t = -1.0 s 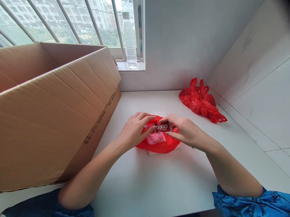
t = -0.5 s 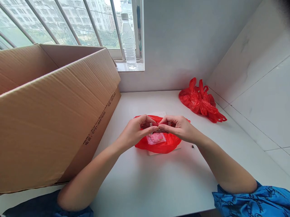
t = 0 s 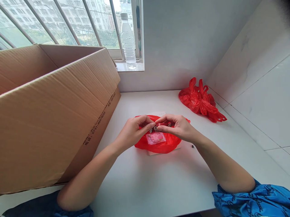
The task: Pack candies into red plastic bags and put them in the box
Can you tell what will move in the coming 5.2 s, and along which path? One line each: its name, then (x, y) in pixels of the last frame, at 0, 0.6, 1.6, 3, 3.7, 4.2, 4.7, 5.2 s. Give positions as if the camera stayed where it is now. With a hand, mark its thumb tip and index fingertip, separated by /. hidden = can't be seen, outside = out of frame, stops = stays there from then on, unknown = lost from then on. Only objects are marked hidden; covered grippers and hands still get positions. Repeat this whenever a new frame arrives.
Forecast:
red plastic bag of candies: (158, 139) (158, 139) (158, 139) (158, 139) (159, 132) (169, 132) (191, 124) (184, 128)
dark red candy packet with white lettering: (158, 127) (156, 137) (156, 137) (156, 137) hidden hidden hidden hidden
red candy packet with gold print: hidden (153, 126) (154, 119) (154, 126) hidden hidden hidden hidden
left hand: (155, 124)/(154, 130) (146, 129)/(147, 127) (146, 117)/(148, 112) (154, 125)/(155, 123) (131, 122)/(132, 122) (134, 122)/(136, 123) (132, 77)/(132, 76) (169, 114)/(159, 90)
right hand: (159, 127)/(156, 126) (162, 127)/(157, 128) (165, 124)/(160, 122) (162, 127)/(154, 126) (184, 122)/(193, 127) (197, 103)/(197, 107) (191, 83)/(194, 66) (173, 90)/(158, 92)

